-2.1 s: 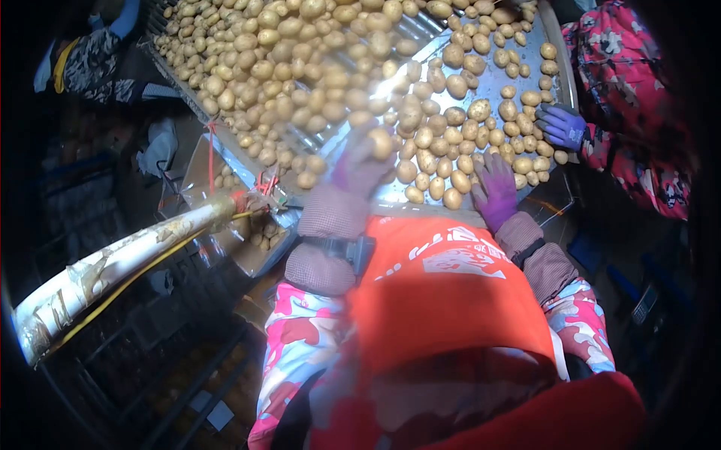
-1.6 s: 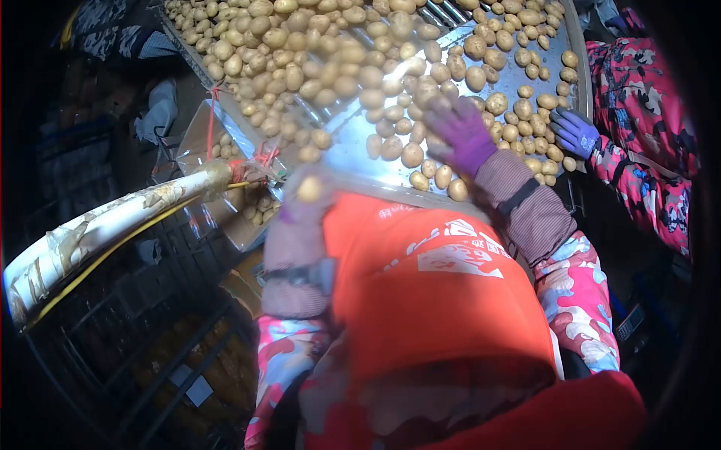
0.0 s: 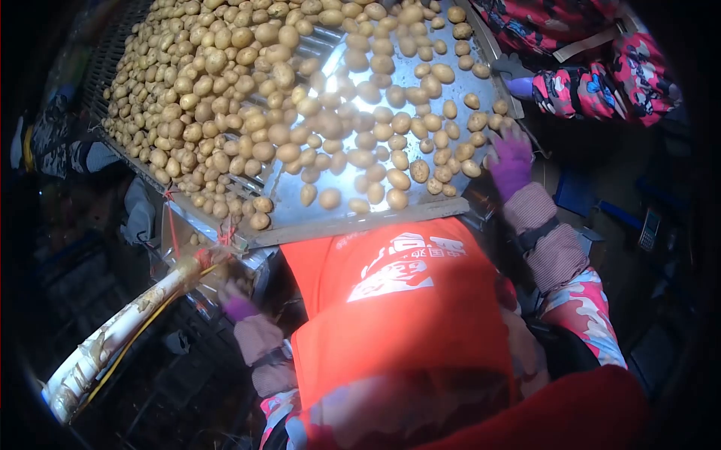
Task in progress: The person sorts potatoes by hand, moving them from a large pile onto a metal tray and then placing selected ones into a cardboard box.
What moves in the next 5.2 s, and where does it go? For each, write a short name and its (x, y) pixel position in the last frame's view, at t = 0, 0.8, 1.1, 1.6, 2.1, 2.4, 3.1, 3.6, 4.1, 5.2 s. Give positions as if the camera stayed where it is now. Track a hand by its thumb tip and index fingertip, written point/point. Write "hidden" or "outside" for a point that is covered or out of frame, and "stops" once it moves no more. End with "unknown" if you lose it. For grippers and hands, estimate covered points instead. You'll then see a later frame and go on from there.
round yellow potato: (289, 225) (319, 185) (335, 175) (321, 181) (298, 209) (221, 298) (291, 206) (263, 269) hidden hidden
left hand: (232, 280)/(231, 273) (345, 180)/(325, 167) (351, 174)/(343, 165) (328, 164)/(325, 160) (292, 184)/(294, 161) (217, 289)/(222, 277) (303, 186)/(298, 182) (242, 251)/(257, 227) (270, 239)/(284, 222) (299, 187)/(289, 167)
right hand: (482, 150)/(481, 131) (422, 103)/(419, 85) (471, 129)/(466, 111) (425, 155)/(418, 129) (414, 127)/(409, 107) (321, 84)/(306, 70) (285, 101)/(279, 90) (328, 57)/(326, 47) (337, 63)/(342, 46) (328, 163)/(328, 153)

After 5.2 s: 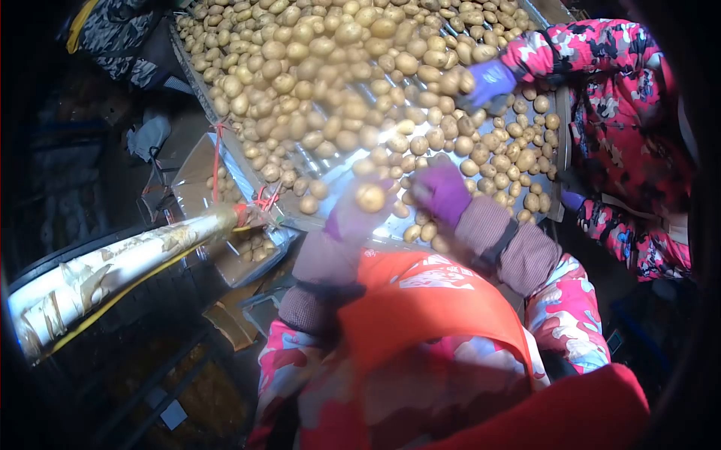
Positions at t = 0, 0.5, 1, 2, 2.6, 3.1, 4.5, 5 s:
round yellow potato: (370, 198) (350, 216) (362, 206) (298, 265) hidden hidden hidden hidden
round yellow potato: hidden hidden (377, 128) (297, 244) (304, 273) (313, 275) (169, 271) (285, 309)
left hand: (388, 200)/(383, 175) (351, 218)/(349, 205) (345, 212)/(345, 198) (281, 233)/(296, 218) (285, 263)/(303, 244) (313, 266)/(316, 256) (193, 268)/(197, 257) (274, 304)/(273, 296)
right hand: (416, 190)/(416, 180) (408, 76)/(404, 54) (386, 144)/(382, 121) (387, 216)/(379, 199) (422, 209)/(415, 181) (364, 207)/(354, 195) (362, 255)/(357, 242) (412, 241)/(399, 220)

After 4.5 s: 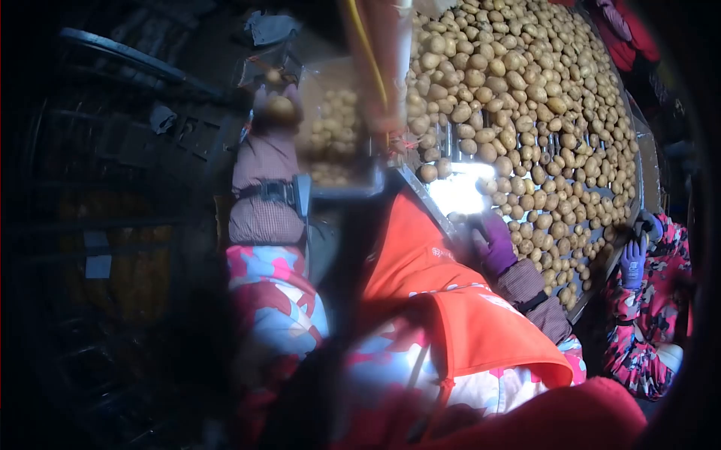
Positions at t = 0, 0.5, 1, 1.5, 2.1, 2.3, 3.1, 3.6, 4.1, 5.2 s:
round yellow potato: (279, 109) (337, 239) (315, 252) hidden hidden hidden hidden hidden hidden hidden
left hand: (306, 126)/(318, 122) (331, 227)/(336, 220) (310, 238)/(316, 238) (294, 193)/(309, 191) (484, 209)/(475, 216) (481, 208)/(473, 217) (475, 205)/(470, 214) (481, 207)/(474, 215) stops
right hand: (472, 232)/(475, 220) (483, 261)/(489, 236) (488, 258)/(492, 237) (498, 258)/(504, 234) (570, 284)/(579, 279) (567, 235)/(578, 235) (510, 256)/(519, 238) (563, 280)/(576, 268) (533, 281)/(545, 269) (573, 272)/(583, 266)

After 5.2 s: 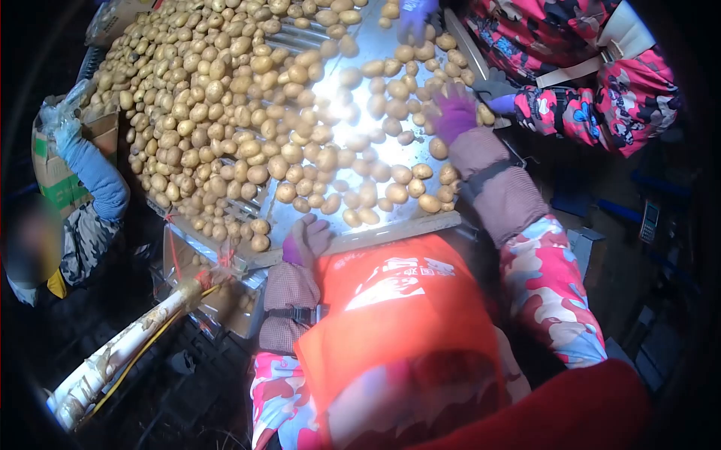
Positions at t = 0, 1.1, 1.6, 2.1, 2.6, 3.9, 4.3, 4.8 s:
round yellow potato: hidden hidden hidden hidden hidden (278, 148) (293, 226) (272, 234)
left hand: (297, 218)/(312, 217) (297, 219)/(311, 216) (298, 220)/(310, 216) (299, 221)/(312, 217) (301, 222)/(318, 213) (262, 237)/(275, 219) (296, 210)/(303, 196) (254, 203)/(279, 191)
right hand: (432, 113)/(433, 94) (406, 138)/(403, 116) (398, 183)/(393, 167) (382, 111)/(377, 102) (359, 149)/(366, 129) (276, 160)/(270, 142) (293, 83)/(285, 69) (277, 80)/(277, 59)

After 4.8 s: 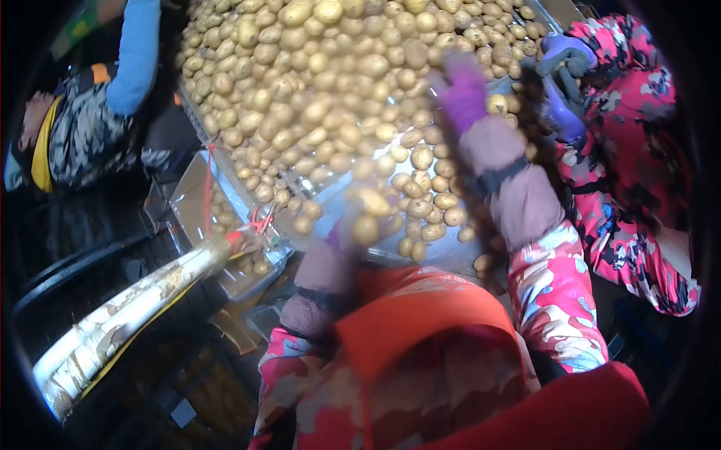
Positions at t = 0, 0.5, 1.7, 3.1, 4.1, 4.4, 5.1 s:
round yellow potato: (365, 229) (307, 275) hidden hidden hidden hidden hidden
oval pale potato: (373, 202) (302, 251) (303, 291) (165, 301) hidden hidden hidden
small yellow potato: hidden hidden (327, 279) (175, 296) hidden hidden hidden
left hand: (362, 193)/(384, 191) (290, 240)/(307, 227) (294, 281)/(319, 260) (174, 310)/(177, 295) (349, 220)/(356, 219) stops
right hand: (424, 88)/(431, 69) (454, 141)/(454, 125) (338, 273)/(324, 252) (386, 257)/(368, 240) (507, 162)/(517, 147) (493, 211)/(499, 191) (490, 150)/(494, 131)

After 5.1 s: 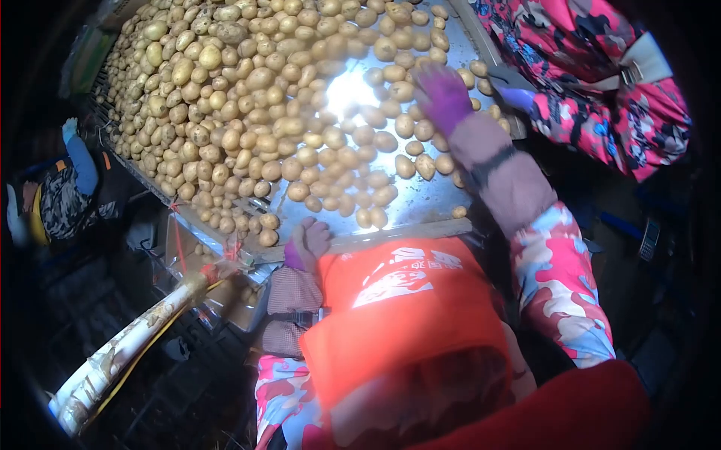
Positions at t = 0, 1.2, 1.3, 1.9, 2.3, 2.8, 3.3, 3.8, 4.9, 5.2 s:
oval yellow potato: hidden hidden hidden (389, 109) (317, 239) hidden hidden hidden hidden hidden
small yellow potato: hidden hidden hidden hidden hidden hidden hidden (278, 205) (325, 234) (319, 240)
left hand: (297, 222)/(312, 219) (298, 220)/(313, 217) (298, 220)/(313, 217) (299, 222)/(318, 213) (303, 234)/(319, 221) (246, 279)/(251, 273) (301, 172)/(294, 152) (281, 206)/(275, 190) (342, 228)/(336, 210) (326, 229)/(316, 211)
right hand: (417, 97)/(414, 74) (386, 97)/(385, 90) (390, 72)/(389, 60) (383, 108)/(385, 94) (385, 181)/(378, 167) (318, 201)/(307, 189) (427, 139)/(424, 119) (455, 159)/(451, 138) (346, 102)/(335, 93) (366, 108)/(354, 88)

